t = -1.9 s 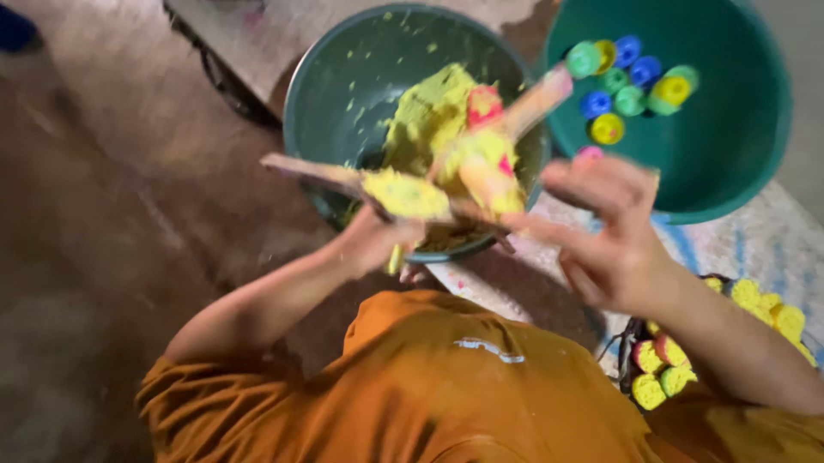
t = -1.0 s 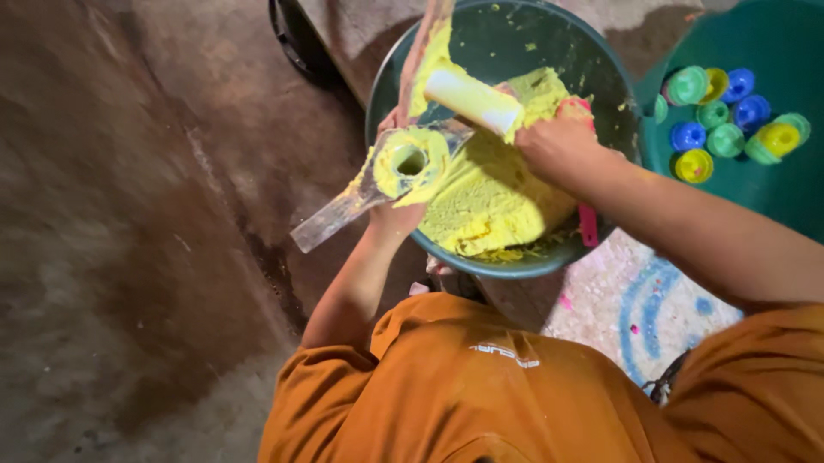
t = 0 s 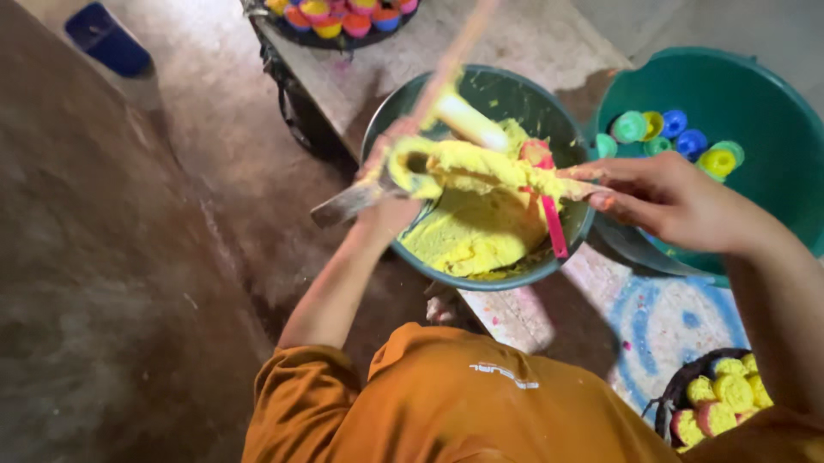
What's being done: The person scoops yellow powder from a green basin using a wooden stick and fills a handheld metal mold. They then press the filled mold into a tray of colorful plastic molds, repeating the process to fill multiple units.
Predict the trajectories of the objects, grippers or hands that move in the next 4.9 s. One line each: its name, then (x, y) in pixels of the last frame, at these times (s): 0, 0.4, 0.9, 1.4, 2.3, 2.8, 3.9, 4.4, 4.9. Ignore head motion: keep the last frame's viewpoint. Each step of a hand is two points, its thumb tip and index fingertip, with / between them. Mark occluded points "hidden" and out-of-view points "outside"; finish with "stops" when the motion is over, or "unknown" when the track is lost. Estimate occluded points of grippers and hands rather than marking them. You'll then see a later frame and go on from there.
hinged wooden and metal dough press: (417, 152) (468, 178) (445, 154) (447, 149) (442, 179) (440, 173) (429, 145) (445, 130) (469, 137)
wooden stick: (547, 181) (612, 207) (509, 199) (513, 213) (589, 222) (574, 216) (499, 164) (500, 187) (507, 210)
left hand: (436, 167)/(419, 123) (471, 206)/(473, 157) (446, 163)/(426, 127) (459, 155)/(437, 109) (444, 182)/(462, 169) (454, 196)/(450, 148) (437, 150)/(427, 117) (453, 146)/(423, 85) (466, 189)/(472, 167)
right hand: (586, 204)/(562, 178) (534, 212)/(522, 196) (517, 232)/(508, 194) (522, 227)/(518, 200) (607, 239)/(604, 226) (596, 244)/(587, 229) (535, 215)/(514, 162) (513, 211)/(506, 183) (554, 222)/(576, 161)

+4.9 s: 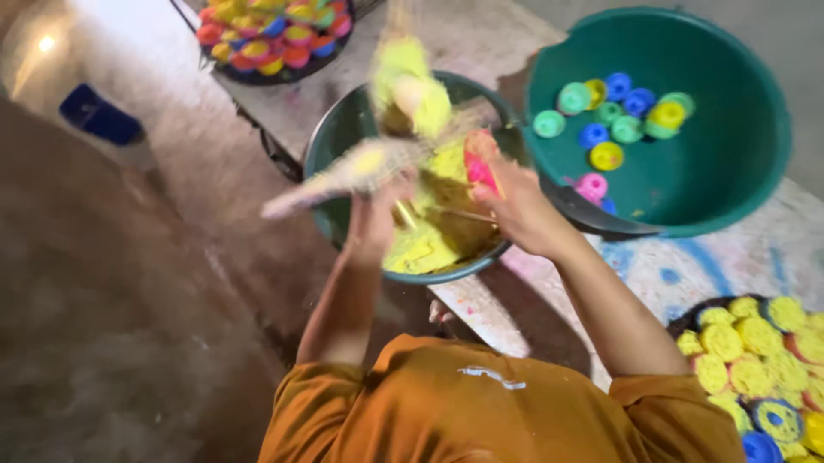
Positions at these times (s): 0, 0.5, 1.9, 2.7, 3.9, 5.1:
hinged wooden and metal dough press: (393, 141) (644, 337) outside (769, 445) (773, 433) (784, 399)
left hand: (404, 190)/(405, 168) (620, 358)/(618, 336) outside (765, 333)/(788, 353) (772, 321)/(795, 343) (770, 293)/(783, 313)
right hand: (481, 197)/(485, 137) (804, 398)/outside outside outside outside (815, 447)/outside

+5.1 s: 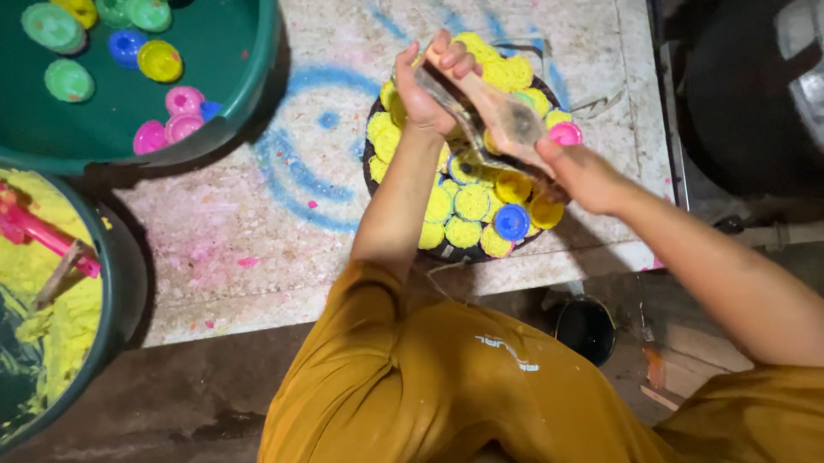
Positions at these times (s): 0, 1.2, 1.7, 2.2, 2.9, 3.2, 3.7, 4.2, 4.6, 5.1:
hinged wooden and metal dough press: (500, 126) (530, 113) (577, 112) (536, 108) (542, 103) (528, 101) (550, 92) (559, 94) (626, 68) outside
left hand: (411, 42)/(435, 51) (455, 60)/(486, 86) (468, 92)/(484, 81) (456, 10)/(481, 35) (462, 17)/(482, 35) (455, 3)/(476, 27) (467, 4)/(488, 26) (480, 74)/(484, 100) (493, 125)/(512, 52) outside
right hand: (544, 142)/(545, 187) (572, 137)/(552, 176) (623, 140)/(581, 174) (583, 115)/(573, 172) (579, 115)/(580, 151) (573, 109)/(571, 141) (582, 109)/(580, 136) (601, 124)/(584, 155) (646, 126)/(621, 142) outside

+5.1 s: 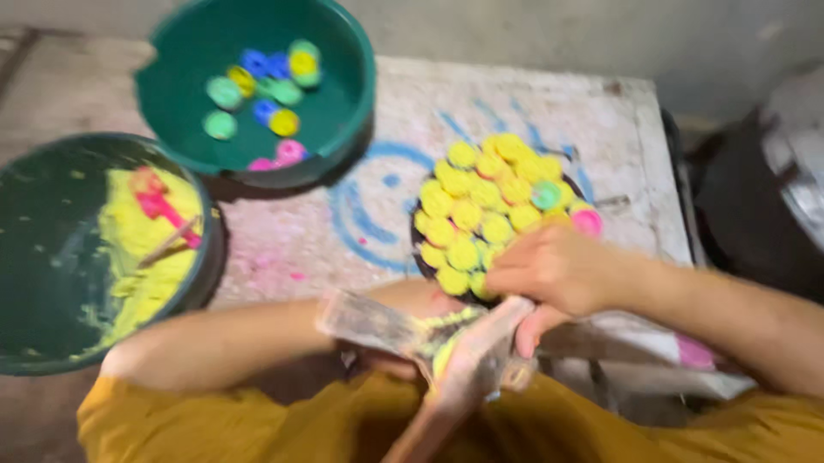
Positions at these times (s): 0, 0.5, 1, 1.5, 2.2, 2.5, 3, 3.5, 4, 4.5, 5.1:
hinged wooden and metal dough press: (451, 354) (246, 397) (16, 320) outside outside outside outside (20, 274) (12, 250) (48, 254) (70, 286)
wooden stick: (165, 247) (165, 247) (165, 247) (138, 184) (127, 293) (70, 206) (64, 202) (101, 208) (162, 231) (158, 210) (124, 235)
left hand: (521, 338)/(524, 337) (199, 376)/(221, 365) (46, 349)/(69, 331) outside outside outside (43, 270)/outside (62, 273)/(12, 256) (43, 252)/outside (63, 247)/outside (101, 283)/(56, 254)
right hand: (516, 372)/(519, 307) (292, 363)/(325, 349) (54, 250)/outside (120, 242)/(129, 238) (135, 284)/(119, 293) (83, 205)/(68, 211) (76, 189)/(45, 205) (106, 217)/(70, 216) (171, 244)/(148, 230) (164, 218)/(151, 211) (127, 238)/(117, 238)

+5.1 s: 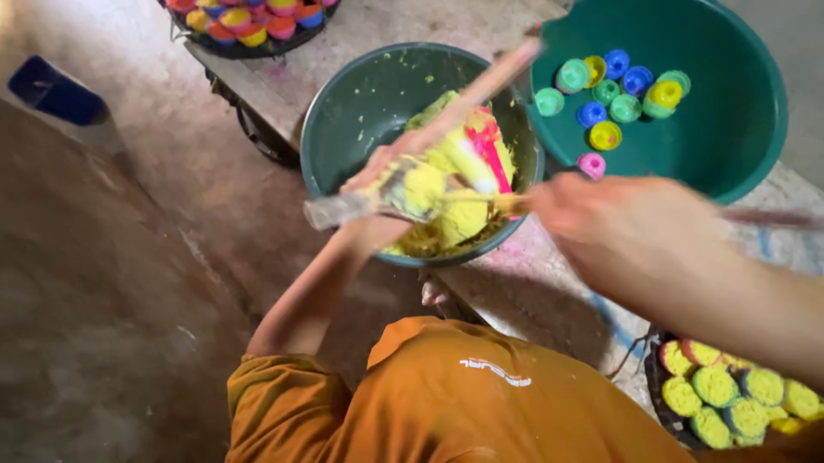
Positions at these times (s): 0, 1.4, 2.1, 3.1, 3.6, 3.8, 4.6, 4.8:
hinged wooden and metal dough press: (418, 174) (372, 136) (398, 122) (644, 307) (738, 458) (709, 448) outside outside
wooden stick: (541, 202) (543, 183) (465, 189) (441, 160) stops
left hand: (440, 192)/(433, 141) (395, 143)/(394, 124) (400, 120)/(383, 71) (586, 328)/(622, 294) (689, 454)/(703, 426) outside/(730, 437) (553, 396)/(551, 386) (550, 391)/(555, 381)
right hand: (563, 222)/(541, 205) (548, 206)/(531, 181) (477, 198)/(471, 174) outside/(817, 206) outside outside outside outside

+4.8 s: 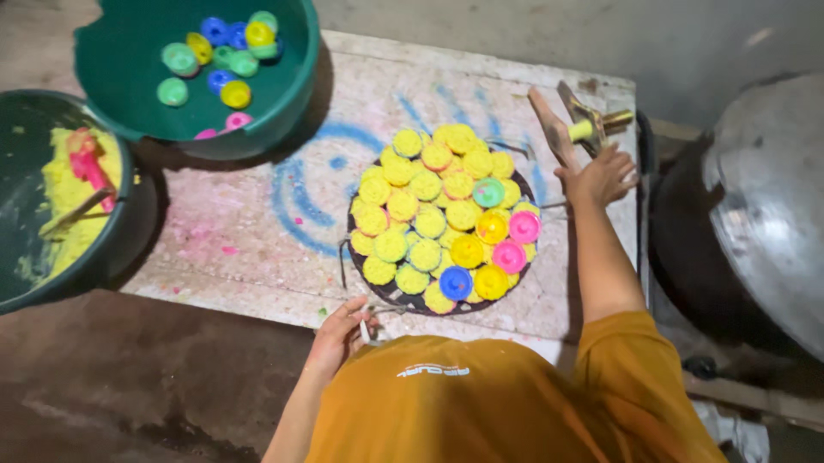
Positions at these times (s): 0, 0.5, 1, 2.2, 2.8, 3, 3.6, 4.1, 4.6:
hinged wooden and metal dough press: (582, 129) (582, 129) (582, 129) (582, 129) (441, 142) (356, 210) (362, 182) (355, 183) (357, 176)
round tray of filled yellow molds: (442, 221) (436, 238) (435, 237) (424, 207) stops
left hand: (358, 315)/(366, 304) (305, 323)/(297, 307) (274, 265)/(264, 232) (379, 90)/(364, 60) (311, 108)/(345, 93) (249, 142)/(314, 108) (280, 150)/(293, 138) (283, 142)/(294, 139) (288, 132)/(302, 128)
right hand: (553, 167)/(611, 139) (543, 150)/(548, 129) (561, 120)/(559, 117) (542, 188)/(584, 143) (485, 214)/(477, 210) (433, 234)/(405, 258) (413, 186)/(418, 229) (396, 196)/(416, 226) (397, 189)/(418, 222)

